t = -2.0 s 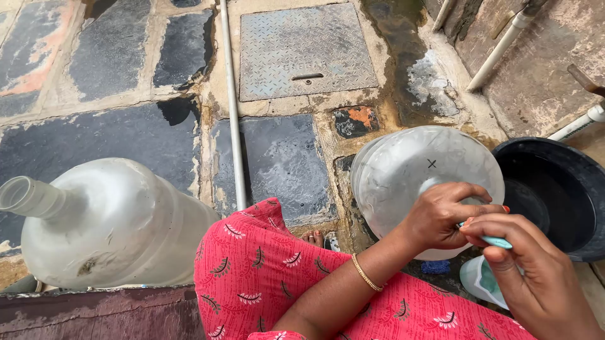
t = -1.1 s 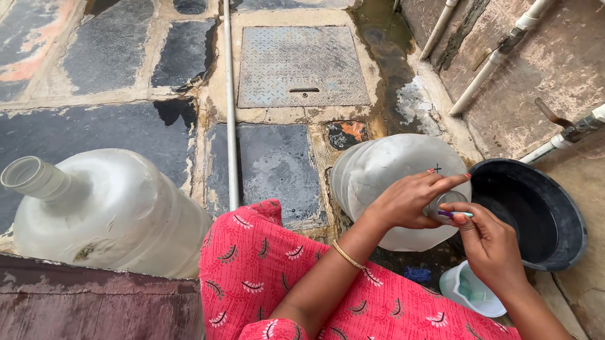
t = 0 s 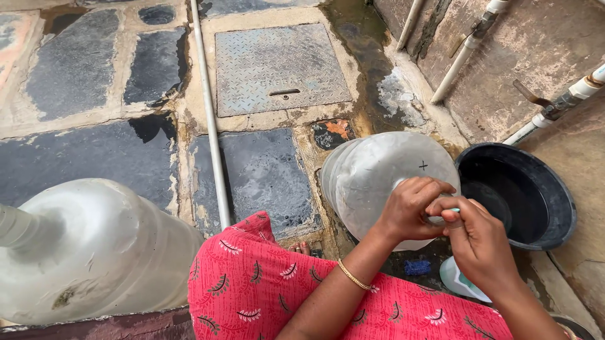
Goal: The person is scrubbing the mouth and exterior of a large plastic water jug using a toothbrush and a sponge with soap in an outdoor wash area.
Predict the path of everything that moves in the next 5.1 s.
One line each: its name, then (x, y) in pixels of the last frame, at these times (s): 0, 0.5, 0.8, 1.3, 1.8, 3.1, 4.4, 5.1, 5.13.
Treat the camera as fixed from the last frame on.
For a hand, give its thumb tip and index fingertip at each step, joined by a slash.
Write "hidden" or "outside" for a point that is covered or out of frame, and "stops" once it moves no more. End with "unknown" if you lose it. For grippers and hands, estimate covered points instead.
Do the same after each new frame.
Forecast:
large translucent water jug with X mark: (392, 187) (393, 181) (399, 181) (407, 183) (414, 186) (406, 187) stops
teal and purple toothbrush: (444, 213) (451, 222) (452, 210) (464, 212) (466, 217) (451, 213) (454, 221) stops
left hand: (455, 225)/(450, 192) (449, 215)/(443, 184) (460, 224)/(457, 192) (452, 225)/(464, 184) (470, 222)/(467, 197) (454, 228)/(462, 199) (441, 227)/(458, 190) (453, 234)/(461, 204) (454, 234)/(462, 205)
right hand: (448, 208)/(436, 207) (455, 225)/(453, 225) (467, 207)/(457, 208) (479, 206)/(467, 209) (471, 211)/(466, 216) (448, 210)/(441, 207) (454, 219)/(445, 215) (470, 220)/(459, 218) (467, 219)/(457, 217)

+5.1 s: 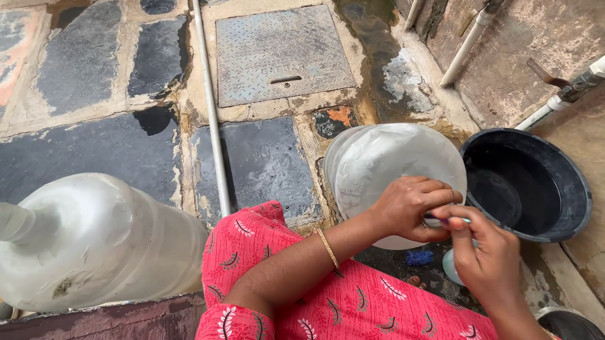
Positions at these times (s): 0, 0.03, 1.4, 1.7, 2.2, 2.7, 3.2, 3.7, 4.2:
teal and purple toothbrush: (448, 221) (446, 218) (438, 206) (444, 212) (454, 217) (432, 223) (444, 213) (452, 217) (452, 223)
left hand: (450, 231)/(459, 200) (451, 231)/(459, 201) (435, 205)/(437, 170) (443, 226)/(462, 190) (439, 236)/(446, 209) (438, 231)/(441, 199) (436, 216)/(434, 179) (463, 236)/(472, 197) (456, 235)/(471, 205)
right hand: (465, 219)/(455, 215) (462, 218)/(453, 215) (447, 210)/(437, 202) (439, 208)/(433, 206) (474, 211)/(456, 207) (433, 219)/(429, 214) (455, 216)/(448, 215) (451, 210)/(451, 205) (466, 224)/(459, 219)

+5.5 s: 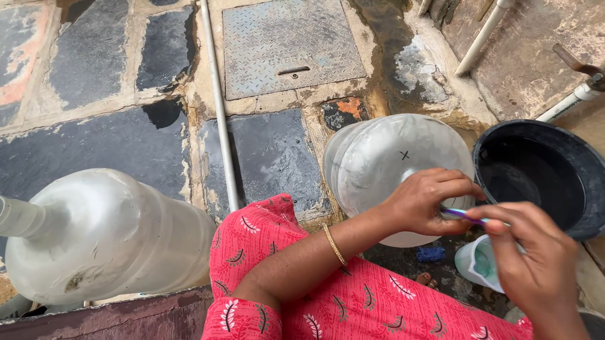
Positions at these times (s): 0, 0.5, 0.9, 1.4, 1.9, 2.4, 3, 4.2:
large translucent water jug with X mark: (401, 176) (402, 178) (401, 176) (417, 173) (419, 176) (418, 185) (421, 180) (410, 176)
teal and purple toothbrush: (476, 221) (455, 219) (456, 221) (454, 209) (454, 215) (478, 238) (462, 223) (481, 240)
left hand: (466, 227)/(479, 198) (469, 232)/(481, 203) (461, 226)/(480, 195) (461, 221)/(465, 171) (461, 223)/(482, 200) (472, 241)/(482, 221) (460, 223)/(470, 185) (469, 231)/(478, 206)
right hand: (505, 219)/(492, 212) (469, 220)/(463, 218) (467, 231)/(462, 219) (455, 214)/(450, 207) (454, 216)/(450, 207) (519, 254)/(499, 250) (465, 235)/(461, 227) (553, 264)/(513, 261)

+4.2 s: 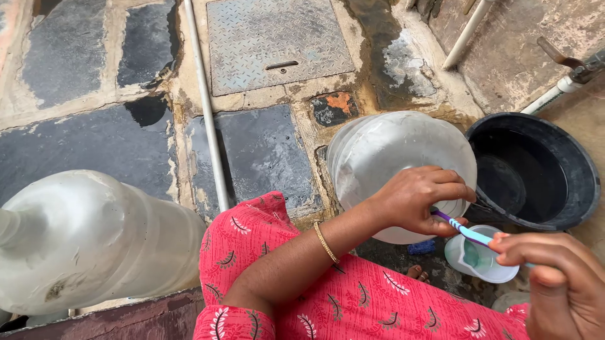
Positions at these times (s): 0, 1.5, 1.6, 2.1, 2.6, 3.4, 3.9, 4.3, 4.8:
teal and purple toothbrush: (476, 237) (467, 215) (466, 217) (452, 223) (474, 244) (455, 209) (447, 218) (452, 219) (464, 241)
left hand: (462, 228)/(470, 202) (456, 251)/(486, 185) (462, 243)/(470, 208) (453, 233)/(469, 199) (448, 233)/(475, 195) (435, 209)/(449, 167) (464, 236)/(474, 202) (460, 233)/(471, 203) (452, 234)/(466, 203)
right hand: (548, 260)/(507, 258) (465, 209)/(459, 210) (462, 210)/(458, 210) (457, 218)/(452, 226) (489, 259)/(475, 264) (462, 226)/(456, 225) (448, 223)/(441, 213) (456, 222)/(447, 215) (481, 253)/(471, 245)

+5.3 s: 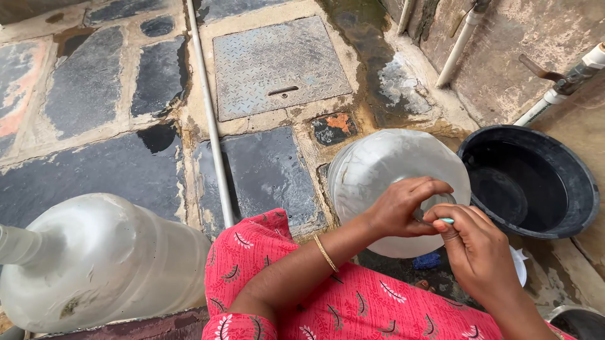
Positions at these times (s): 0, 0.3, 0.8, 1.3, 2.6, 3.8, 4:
large translucent water jug with X mark: (400, 189) (390, 181) (393, 186) (396, 188) (408, 193) stops
teal and purple toothbrush: (437, 219) (443, 215) (447, 233) (432, 229) (468, 246) (436, 234) (438, 238)
left hand: (446, 229)/(450, 190) (432, 218)/(455, 199) (441, 231)/(451, 209) (444, 235)/(453, 212) (466, 243)/(473, 213) (447, 251)/(457, 219) (444, 248)/(458, 216)
right hand: (435, 223)/(432, 218) (443, 217)/(435, 210) (462, 237)/(451, 233) (430, 235)/(425, 228) (490, 251)/(485, 247) (438, 240)/(435, 232) (443, 247)/(439, 240)

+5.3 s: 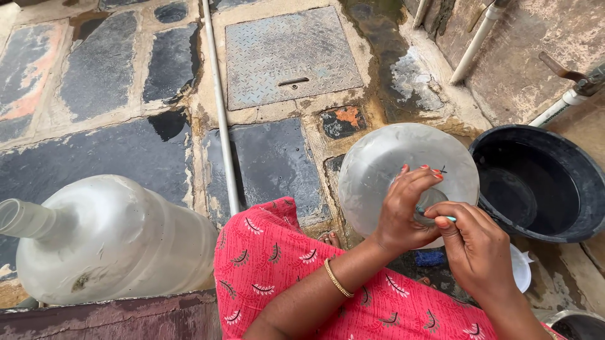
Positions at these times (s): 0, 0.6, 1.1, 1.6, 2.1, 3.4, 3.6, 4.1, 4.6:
teal and purple toothbrush: (433, 214) (436, 217) (444, 235) (429, 233) (431, 247) (444, 225) (438, 225) (444, 209) (432, 204)
left hand: (455, 219)/(437, 179) (440, 229)/(453, 201) (441, 241)/(463, 211) (442, 246)/(459, 219) (435, 242)/(456, 209) (453, 238)/(462, 207) (454, 243)/(464, 208) (441, 241)/(459, 166) (359, 126)/(339, 100)
right hand: (436, 216)/(433, 211) (435, 214)/(430, 210) (451, 241)/(442, 236) (430, 237)/(430, 231) (432, 273)/(434, 269) (444, 229)/(439, 227) (440, 225)/(436, 224) (444, 205)/(440, 208) (432, 206)/(431, 207)

